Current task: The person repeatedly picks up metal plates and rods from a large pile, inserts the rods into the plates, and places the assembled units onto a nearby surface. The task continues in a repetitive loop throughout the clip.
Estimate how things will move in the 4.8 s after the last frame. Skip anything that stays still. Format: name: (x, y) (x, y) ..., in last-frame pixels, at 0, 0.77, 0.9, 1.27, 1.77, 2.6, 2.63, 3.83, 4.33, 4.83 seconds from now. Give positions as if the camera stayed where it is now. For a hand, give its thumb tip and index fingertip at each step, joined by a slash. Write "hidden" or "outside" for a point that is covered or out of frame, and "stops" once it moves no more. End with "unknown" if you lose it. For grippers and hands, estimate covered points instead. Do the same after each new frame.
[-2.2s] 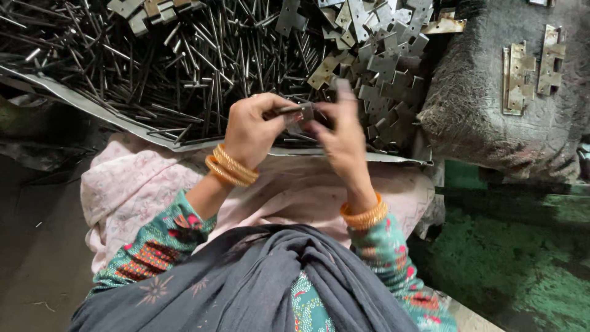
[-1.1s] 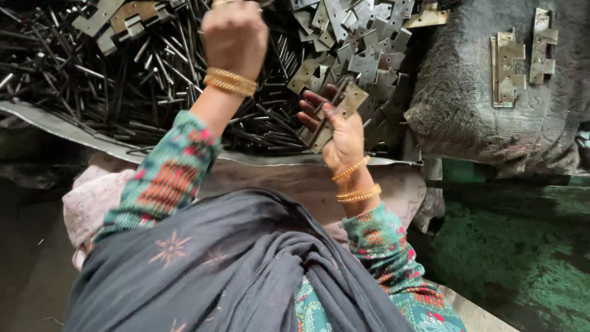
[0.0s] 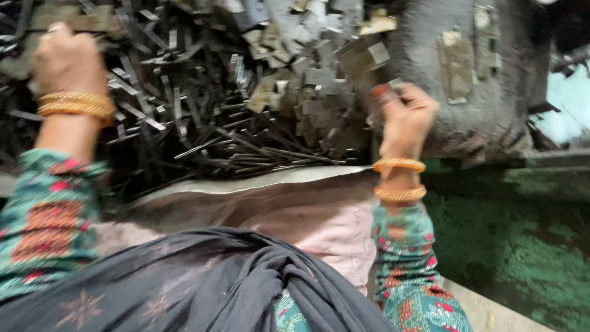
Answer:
notched steel hinge plate: (380, 100) (440, 68) (440, 68) (440, 68) (440, 68) (440, 68) (440, 68) (440, 68) hidden hidden
notched steel hinge plate: hidden hidden (186, 104) (199, 115) (242, 43) (312, 110) (308, 109) (418, 94) (488, 52) hidden
gray tabbed hinge plate: hidden hidden hidden hidden hidden (258, 31) (254, 49) hidden hidden hidden
notched steel hinge plate: hidden hidden (97, 58) (97, 58) (97, 58) (97, 58) (97, 58) hidden (222, 65) (248, 43)
left hand: (88, 48)/(89, 48) (153, 52)/(137, 52) (176, 83)/(160, 80) (182, 119)/(176, 108) (179, 76)/(178, 70) (264, 18)/(272, 9) (264, 18)/(272, 9) (123, 68)/(106, 58) (203, 73)/(204, 68) (156, 120)/(155, 117)
right hand: (387, 94)/(400, 92) (388, 85)/(397, 78) (298, 112)/(299, 103) (202, 130)/(203, 92) (256, 53)/(263, 45) (307, 100)/(305, 85) (302, 99)/(300, 85) (407, 91)/(431, 83) (463, 23)/(498, 3) (248, 54)/(258, 57)

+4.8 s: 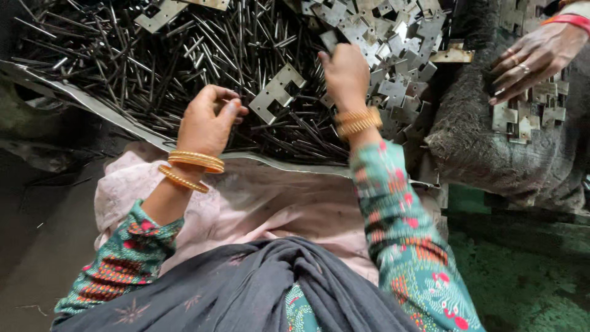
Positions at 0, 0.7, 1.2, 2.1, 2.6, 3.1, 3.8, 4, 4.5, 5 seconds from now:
notched steel hinge plate: (330, 42) (516, 122) (372, 145) (296, 139) (539, 66) (507, 85) (507, 85) (507, 85) hidden hidden
thin steel rod: hidden (474, 113) (356, 150) hidden hidden hidden hidden hidden hidden hidden
gray tabbed hinge plate: hidden hidden (372, 81) (294, 138) (543, 67) (519, 78) (519, 78) (519, 78) hidden hidden
brassy notched hinge plate: (208, 3) (208, 3) (208, 3) (208, 3) hidden hidden (217, 27) (352, 67) (370, 151) (314, 147)
thin steel rod: hidden hidden hidden hidden hidden hidden hidden hidden (346, 151) (301, 140)
left hand: (238, 99)/(236, 96) (357, 42)/(359, 38) (360, 41)/(352, 40) (281, 136)/(288, 129) outside unknown
right hand: (325, 53)/(332, 57) (506, 112)/(512, 103) (372, 134)/(368, 122) (306, 132)/(323, 97) (517, 70)/(553, 69) (319, 118)/(342, 92) (238, 28)/(240, 29) (346, 77)/(350, 58) (358, 135)/(354, 125) (318, 132)/(314, 119)

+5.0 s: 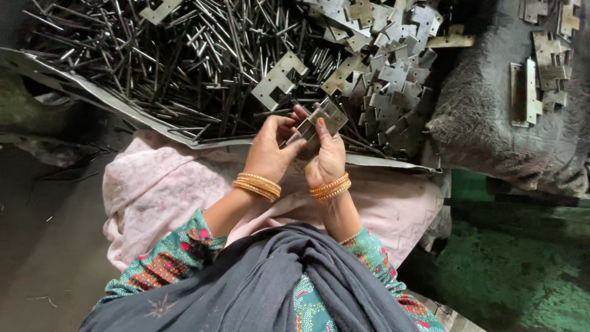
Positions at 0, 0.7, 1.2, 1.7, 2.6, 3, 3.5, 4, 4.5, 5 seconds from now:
notched steel hinge plate: (279, 80) (288, 79) (294, 129) (315, 81) (320, 69) (322, 111) (274, 101) (370, 77) (515, 77) (515, 77)
brassy notched hinge plate: (316, 126) (518, 61) (503, 54) (503, 54) (503, 54) (503, 54) hidden hidden hidden hidden
notched steel hinge plate: (160, 9) (160, 9) (160, 9) (160, 9) (160, 9) (160, 9) (160, 9) (238, 52) (307, 90) (301, 85)
gray tabbed hinge plate: hidden hidden hidden hidden (235, 67) (317, 112) (267, 98) (371, 74) (524, 75) (524, 75)
left hand: (303, 138)/(293, 123) (272, 95)/(255, 77) (289, 131)/(288, 117) (263, 74)/(260, 72) (221, 53)/(221, 48) (323, 91)/(327, 70) (269, 125)/(270, 116) (158, 25)/(157, 13) (278, 74)/(281, 75) (219, 66)/(223, 58)
right hand: (320, 119)/(315, 106) (493, 78)/(514, 78) (288, 138)/(284, 119) (325, 85)/(325, 84) (318, 88)/(313, 81) (344, 92)/(316, 83) (298, 85)/(305, 65) (370, 110)/(374, 100) (414, 103)/(427, 79) (317, 83)/(317, 84)

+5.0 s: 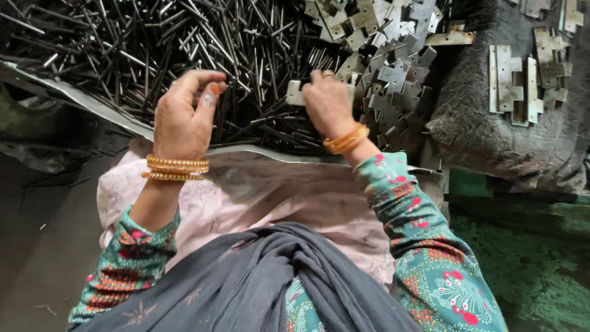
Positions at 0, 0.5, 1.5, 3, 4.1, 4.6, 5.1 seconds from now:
notched steel hinge plate: (301, 93) (437, 133) (348, 135) (553, 50) hidden hidden hidden
gray tabbed hinge plate: hidden hidden (360, 119) (556, 50) hidden hidden hidden
notched steel hinge plate: hidden hidden hidden outside (277, 71) (435, 98) (344, 55)
left hand: (217, 83)/(221, 74) (384, 63)/(379, 58) (364, 93)/(360, 89) outside (193, 92)/(191, 78) (323, 89)/(316, 92) (243, 37)/(235, 37)
right hand: (317, 92)/(317, 92) (433, 121)/(424, 115) (386, 117)/(359, 104) (545, 61)/(577, 60) (279, 79)/(294, 81) (429, 81)/(416, 81) (333, 83)/(330, 76)

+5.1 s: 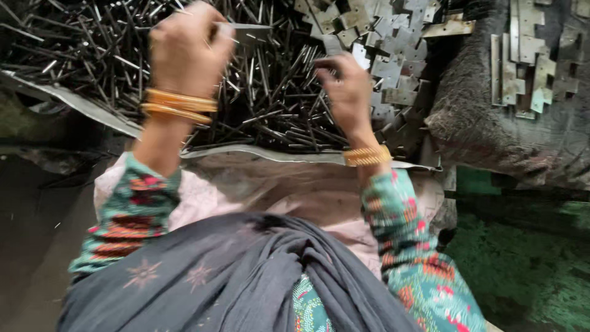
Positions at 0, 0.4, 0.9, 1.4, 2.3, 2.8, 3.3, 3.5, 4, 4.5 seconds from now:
notched steel hinge plate: (332, 48) (274, 99) (279, 103) (317, 122) (252, 119) (261, 130) (436, 87) (546, 56) (504, 53) (504, 53)
gray tabbed hinge plate: (242, 30) (202, 67) (195, 55) (321, 110) (252, 119) (261, 130) (437, 87) (546, 56) (506, 53) (506, 53)
notched steel hinge plate: hidden hidden hidden hidden hidden hidden hidden (211, 47) (266, 138) (301, 113)
left hand: (230, 32)/(222, 33) (191, 38)/(189, 42) (184, 47)/(178, 30) (320, 87)/(321, 63) (154, 21)/(158, 20) outside unknown
right hand: (324, 77)/(322, 70) (290, 89)/(287, 85) (293, 91)/(294, 89) (346, 96)/(313, 90) (270, 133)/(269, 112) (275, 147)/(279, 128) (418, 116)/(434, 107) (535, 62)/(564, 58) (306, 139)/(320, 91) (303, 106)/(288, 95)

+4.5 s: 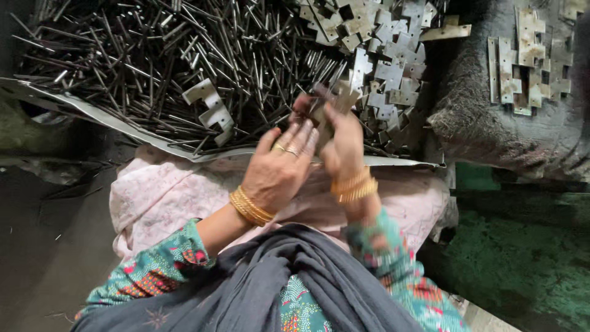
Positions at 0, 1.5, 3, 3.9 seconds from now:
notched steel hinge plate: (330, 109) (330, 132) hidden hidden
notched steel hinge plate: (210, 109) (210, 109) (323, 132) (479, 93)
left hand: (303, 155)/(304, 128) (307, 141)/(300, 119) (315, 123)/(317, 112) (382, 63)/(368, 59)
right hand: (333, 101)/(316, 92) (348, 120)/(331, 114) (331, 148)/(317, 130) (488, 85)/(470, 76)

